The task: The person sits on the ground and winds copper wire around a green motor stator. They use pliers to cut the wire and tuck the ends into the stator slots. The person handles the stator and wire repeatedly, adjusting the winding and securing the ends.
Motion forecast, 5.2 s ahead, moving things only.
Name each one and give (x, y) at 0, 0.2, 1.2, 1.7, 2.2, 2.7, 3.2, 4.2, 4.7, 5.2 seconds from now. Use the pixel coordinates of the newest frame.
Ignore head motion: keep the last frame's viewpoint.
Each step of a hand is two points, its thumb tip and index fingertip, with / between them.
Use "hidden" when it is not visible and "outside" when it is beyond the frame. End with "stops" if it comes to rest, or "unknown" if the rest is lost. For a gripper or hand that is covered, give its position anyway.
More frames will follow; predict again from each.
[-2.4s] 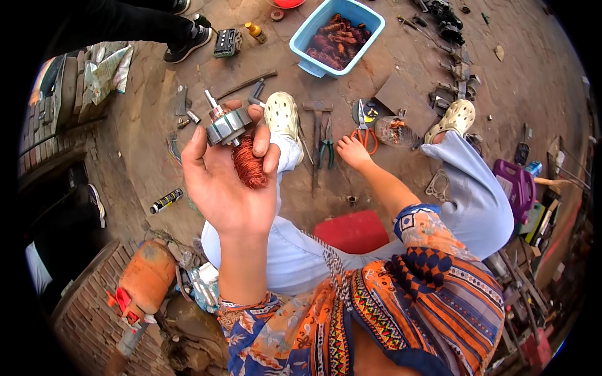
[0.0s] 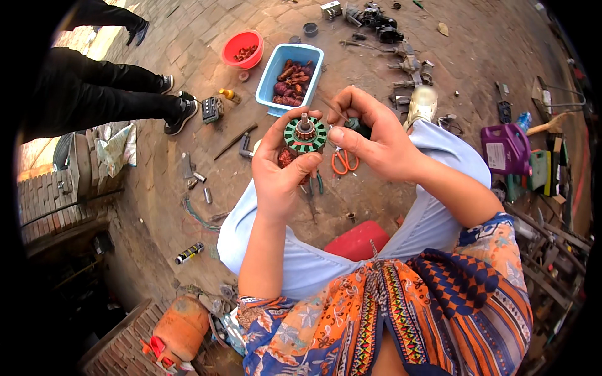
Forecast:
green and steel motor rotor: (305, 134) (294, 134) (326, 145) (310, 135) (314, 138) (300, 132) (307, 141) (318, 136) (327, 138) (334, 112)
bundle of copper wire: (286, 158) (277, 158) (303, 165) (289, 158) (291, 160) (281, 157) (284, 163) (316, 176) hidden hidden
screwdriver with dark green handle: (346, 122) (345, 124) (349, 145) (356, 133) (360, 140) (356, 124) (354, 139) (346, 140) (354, 141) (358, 112)
left hand: (320, 154)/(300, 110) (312, 153)/(289, 110) (341, 167)/(324, 121) (322, 152)/(307, 110) (326, 157)/(310, 114) (316, 148)/(297, 108) (321, 158)/(303, 114) (301, 146)/(310, 112) (360, 150)/(319, 116) (360, 98)/(327, 97)
right hand: (334, 132)/(337, 122) (344, 133)/(345, 117) (347, 147)/(349, 162) (359, 138)/(358, 146) (359, 147)/(357, 151) (352, 130)/(354, 137) (354, 143)/(356, 145) (341, 140)/(344, 137) (346, 125)/(349, 152) (363, 84)/(347, 115)

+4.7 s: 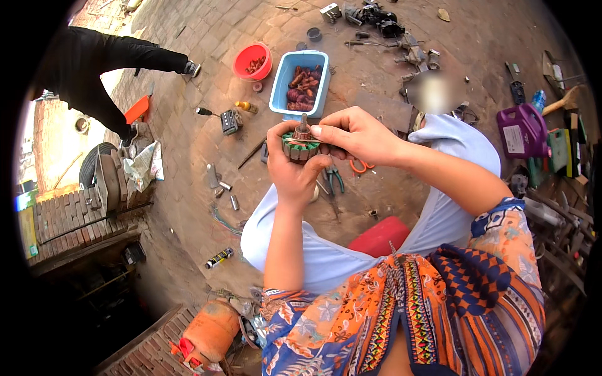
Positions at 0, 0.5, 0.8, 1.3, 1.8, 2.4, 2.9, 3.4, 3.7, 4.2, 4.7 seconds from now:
green and steel motor rotor: (301, 144) (301, 122) (297, 101) (289, 132) (299, 156) (314, 153) (320, 152) (326, 150) (334, 143) (329, 149) (328, 162)
bundle of copper wire: hidden hidden hidden (298, 160) (297, 183) (313, 178) (320, 179) (308, 175) (310, 184) (299, 182) (288, 175)
screwdriver with dark green handle: (325, 143) (329, 118) (329, 89) (333, 124) (321, 154) hidden hidden hidden hidden hidden hidden
left hand: (327, 150)/(295, 127) (318, 108)/(297, 110) (312, 90)/(295, 90) (270, 132)/(292, 118) (283, 151)/(300, 143) (301, 142)/(314, 138) (317, 145)/(330, 149) (296, 139)/(310, 144) (299, 148)/(316, 156) (278, 147)/(294, 150) (260, 143)/(275, 139)
right hand: (313, 131)/(323, 153) (329, 93)/(320, 122) (335, 71)/(320, 98) (333, 130)/(336, 121) (318, 139)/(309, 130) (324, 152)/(326, 145) (325, 135)/(319, 123) (323, 138)/(315, 138) (334, 112)/(323, 129) (327, 163)/(313, 152) (338, 172)/(304, 156)

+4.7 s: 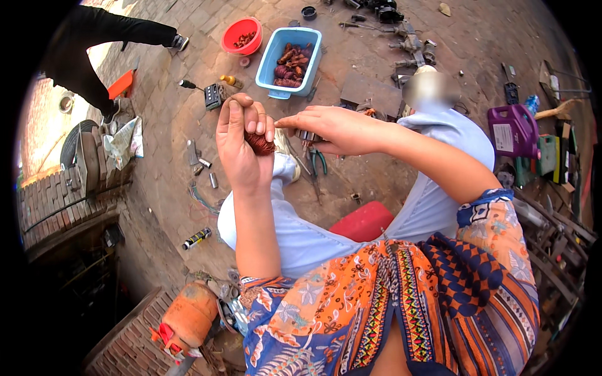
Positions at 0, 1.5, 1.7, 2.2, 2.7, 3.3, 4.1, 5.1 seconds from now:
green and steel motor rotor: (309, 133) (305, 139) (301, 142) (292, 144) (297, 146) (281, 135) (298, 116) (289, 101)
bundle of copper wire: (261, 143) (251, 164) (243, 166) (216, 172) (226, 166) (235, 170) (258, 149) (267, 159)
left hand: (230, 104)/(248, 100) (225, 127)/(243, 123) (210, 130)/(227, 129) (175, 147)/(188, 140) (189, 136)/(204, 130) (193, 135)/(211, 134) (284, 133)/(287, 129) (267, 128)/(276, 124)
right hand: (319, 146)/(282, 124) (301, 152)/(293, 143) (309, 156)/(295, 143) (306, 156)/(288, 141) (298, 138)/(299, 130) (289, 154)/(271, 118) (294, 129)/(278, 101) (289, 104)/(283, 95)

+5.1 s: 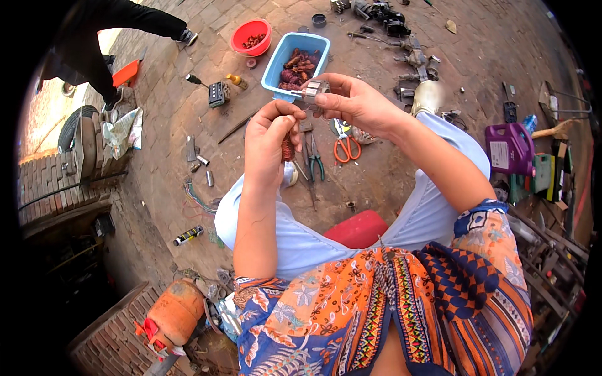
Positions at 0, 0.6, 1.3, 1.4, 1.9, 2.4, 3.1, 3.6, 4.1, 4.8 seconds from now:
green and steel motor rotor: (314, 93) (307, 113) (318, 141) (314, 152) (314, 124) (302, 112) (293, 103) (300, 108) (298, 108) (292, 105)
bundle of copper wire: (287, 148) (266, 145) (289, 156) (288, 155) (279, 147) (288, 127) (276, 127) (283, 128) (281, 128) (277, 128)
left hand: (291, 116)/(300, 114) (260, 113)/(266, 109) (294, 126)/(299, 129) (294, 125)/(300, 126) (282, 106)/(286, 89) (320, 120)/(299, 96) (306, 121)/(289, 89) (312, 127)/(296, 94) (310, 126)/(292, 95) (306, 123)/(286, 93)
right hand: (316, 95)/(306, 88) (312, 99)/(304, 100) (323, 98)/(315, 94) (319, 117)/(307, 113) (322, 95)/(313, 108) (323, 84)/(309, 94) (346, 56)/(336, 57) (321, 103)/(314, 90) (320, 110)/(321, 102) (335, 108)/(338, 98)

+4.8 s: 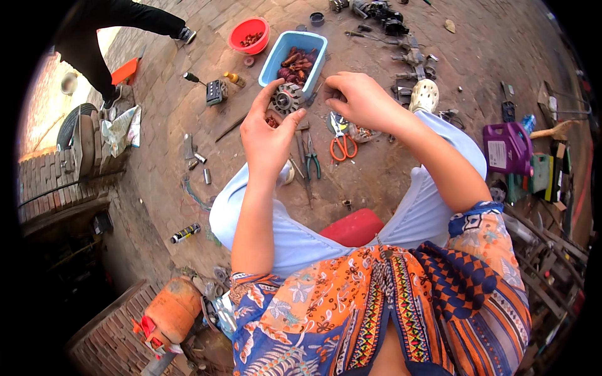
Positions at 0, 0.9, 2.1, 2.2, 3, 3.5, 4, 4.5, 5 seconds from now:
green and steel motor rotor: (287, 99) (292, 105) (296, 106) (293, 104) (295, 113) (274, 106) (294, 110) (288, 111) (282, 108)
left hand: (301, 116)/(281, 87) (297, 120)/(284, 88) (303, 125)/(293, 89) (301, 123)/(290, 88) (301, 128)/(292, 92) (285, 118)/(267, 87) (299, 131)/(292, 95) (296, 132)/(284, 97) (294, 124)/(275, 92)
right hand: (330, 102)/(333, 93) (312, 107)/(312, 97) (343, 48)/(338, 48) (345, 48)/(342, 46) (318, 86)/(319, 81) (314, 84)/(317, 87) (348, 50)/(348, 47) (306, 102)/(304, 95) (306, 104)/(307, 97)

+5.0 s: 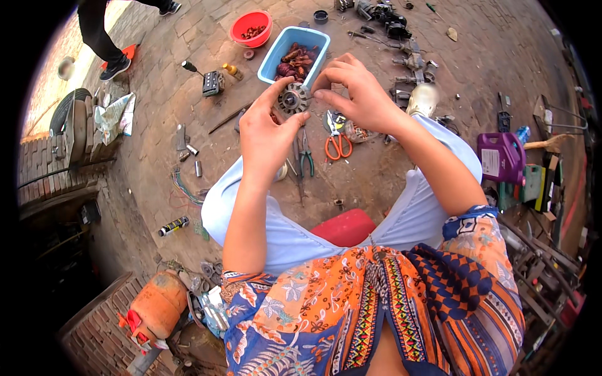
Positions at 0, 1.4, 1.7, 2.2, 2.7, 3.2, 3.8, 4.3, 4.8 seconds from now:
green and steel motor rotor: (293, 98) (293, 98) (301, 99) (282, 94) (311, 108) (349, 88) (333, 113) hidden hidden
bundle of copper wire: (275, 118) hidden (280, 119) (298, 133) (316, 148) (332, 162) (316, 152) (303, 145) (295, 175)
left hand: (305, 116)/(288, 81) (304, 117)/(289, 80) (308, 117)/(295, 79) (288, 111)/(274, 76) (309, 118)/(301, 88) (359, 143)/(367, 142) (351, 136)/(347, 121) (319, 107)/(318, 98) (330, 156)/(324, 171)
right hand: (320, 96)/(321, 88) (323, 95)/(323, 87) (339, 78)/(342, 74) (336, 113)/(330, 112) (346, 54)/(333, 62) (364, 57)/(357, 58) (339, 69)/(324, 70) (327, 76)/(313, 76) (375, 33)/(367, 30)

